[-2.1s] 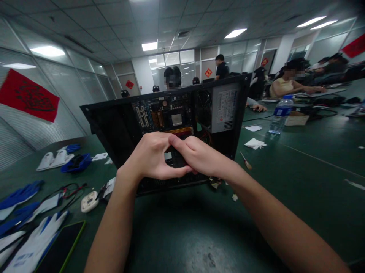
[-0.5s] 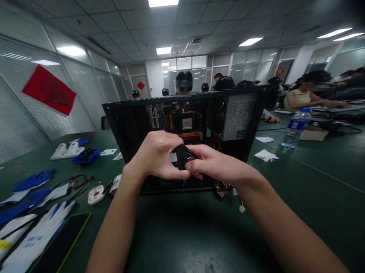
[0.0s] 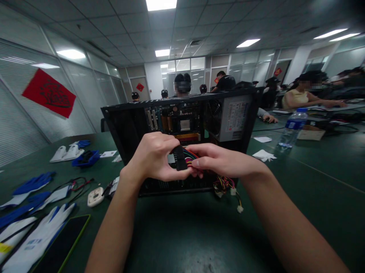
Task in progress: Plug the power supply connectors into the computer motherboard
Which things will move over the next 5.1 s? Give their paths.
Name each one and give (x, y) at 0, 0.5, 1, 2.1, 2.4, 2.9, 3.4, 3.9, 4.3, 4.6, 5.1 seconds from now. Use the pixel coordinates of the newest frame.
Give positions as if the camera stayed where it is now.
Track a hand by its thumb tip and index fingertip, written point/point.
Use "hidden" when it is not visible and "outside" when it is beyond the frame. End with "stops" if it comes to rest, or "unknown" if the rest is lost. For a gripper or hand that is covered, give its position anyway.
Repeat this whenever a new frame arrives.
black power connector with multicolored wires: (180, 158) (180, 159) (184, 161) (183, 151) (182, 150) (185, 133) (187, 135) (186, 144) (187, 149) stops
left hand: (192, 168)/(173, 160) (188, 170)/(174, 162) (196, 172)/(177, 162) (194, 172)/(188, 146) (191, 169)/(183, 147) (191, 143)/(186, 149) (190, 143)/(193, 146) (179, 144)/(180, 152) (182, 150)/(182, 158) stops
right hand: (187, 167)/(185, 167) (180, 169)/(182, 170) (183, 153)/(184, 164) (185, 146)/(187, 153) (184, 143)/(184, 147) (190, 129)/(188, 134) (190, 133)/(191, 139) (195, 133)/(193, 137) (190, 145)/(193, 152) stops

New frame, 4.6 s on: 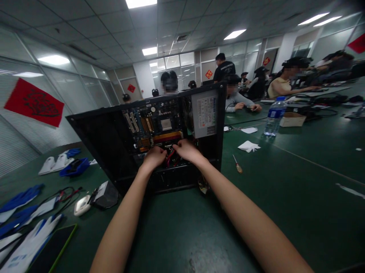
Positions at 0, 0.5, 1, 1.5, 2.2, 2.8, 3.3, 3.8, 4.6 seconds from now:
right hand: (173, 146)/(176, 152) (173, 146)/(176, 151) (174, 145)/(176, 149) (174, 145)/(178, 150) (177, 147)/(178, 150) (166, 146)/(167, 149) (166, 144)/(167, 147) unknown

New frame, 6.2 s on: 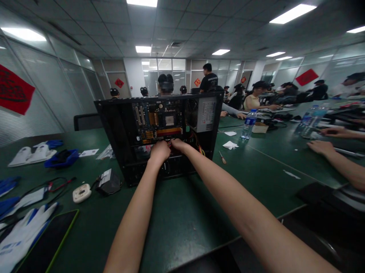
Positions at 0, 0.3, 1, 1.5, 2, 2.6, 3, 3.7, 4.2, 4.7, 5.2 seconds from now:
left hand: (169, 148)/(167, 149) (167, 147)/(168, 149) (169, 143)/(167, 145) (170, 145)/(170, 148) (167, 145)/(168, 149) (167, 145)/(168, 150) (170, 146)/(171, 151) (169, 149)/(168, 154) (171, 146)/(167, 152) (173, 148)/(171, 154) (172, 141)/(169, 142)
right hand: (170, 140)/(168, 146) (171, 141)/(170, 148) (170, 138)/(174, 144) (169, 141)/(171, 147) (169, 141)/(171, 148) (168, 142)/(170, 148) (171, 143)/(173, 148) (172, 152)/(173, 157) (172, 148)/(173, 152) (172, 153)/(177, 159) (171, 133)/(167, 136)

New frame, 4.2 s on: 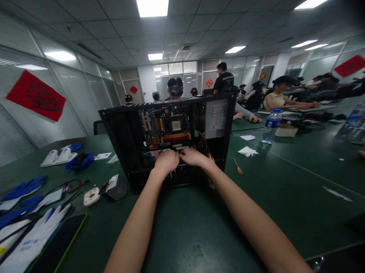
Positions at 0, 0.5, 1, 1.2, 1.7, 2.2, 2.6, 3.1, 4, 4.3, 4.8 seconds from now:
black power connector with multicolored wires: (179, 153) (180, 157) (174, 145) (177, 142) (163, 144) (164, 132) (159, 129) (176, 132) (177, 129) (181, 127) (183, 124)
left hand: (178, 152)/(174, 158) (179, 154)/(178, 161) (178, 147)/(176, 148) (178, 143)/(179, 146) (165, 138)/(156, 153) (166, 130)/(167, 135) (170, 133)/(171, 137) (181, 155)/(180, 148) (177, 147)/(182, 119) (178, 144)/(183, 115) (179, 141)/(182, 115)
right hand: (179, 154)/(180, 158) (180, 160)/(184, 166) (177, 140)/(173, 142) (182, 127)/(178, 129) (171, 152)/(165, 146) (182, 149)/(190, 153) (169, 148)/(179, 156) (173, 139)/(184, 154) (182, 123)/(182, 146) (186, 119)/(184, 143) (189, 117)/(186, 141)

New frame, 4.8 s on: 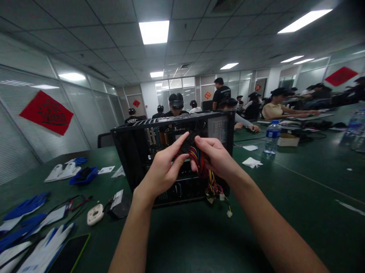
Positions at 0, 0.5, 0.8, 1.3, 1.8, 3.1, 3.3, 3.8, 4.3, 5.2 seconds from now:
black power connector with multicolored wires: (189, 142) (184, 141) (187, 138) (186, 141) (183, 148) (185, 158) stops
left hand: (187, 157)/(188, 133) (182, 155)/(182, 135) (182, 153)/(185, 135) (185, 154)/(187, 133) (185, 160)/(183, 135) (187, 170)/(188, 146) (189, 174)/(190, 147) (186, 171)/(187, 146) stops
right hand: (195, 136)/(193, 157) (186, 138)/(187, 149) (191, 135)/(191, 146) (191, 136)/(188, 148) (186, 141)/(183, 160) (184, 169)/(183, 168) (185, 171)/(186, 170) (183, 168)/(183, 168) stops

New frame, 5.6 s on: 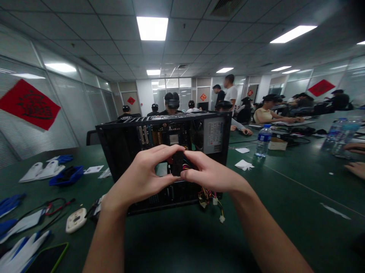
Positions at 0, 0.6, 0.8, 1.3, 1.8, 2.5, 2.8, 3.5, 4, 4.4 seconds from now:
black power connector with multicolored wires: (178, 164) (179, 165) (179, 165) (178, 164) (177, 165) (178, 165) (179, 166) (192, 148) (199, 143) (192, 138)
left hand: (182, 177)/(185, 150) (182, 178)/(186, 150) (182, 178)/(186, 150) (179, 177)/(186, 151) (177, 177)/(184, 151) (170, 174)/(185, 152) (171, 173)/(186, 152) (190, 161)/(180, 139) (195, 157)/(185, 149) (192, 160)/(193, 166)
right hand: (180, 176)/(175, 174) (181, 178)/(174, 173) (178, 178)/(176, 174) (172, 181)/(177, 176) (171, 182)/(177, 176) (171, 181)/(170, 171) (172, 180)/(170, 170) (183, 161)/(179, 158) (191, 150)/(188, 150) (182, 144)/(188, 151)

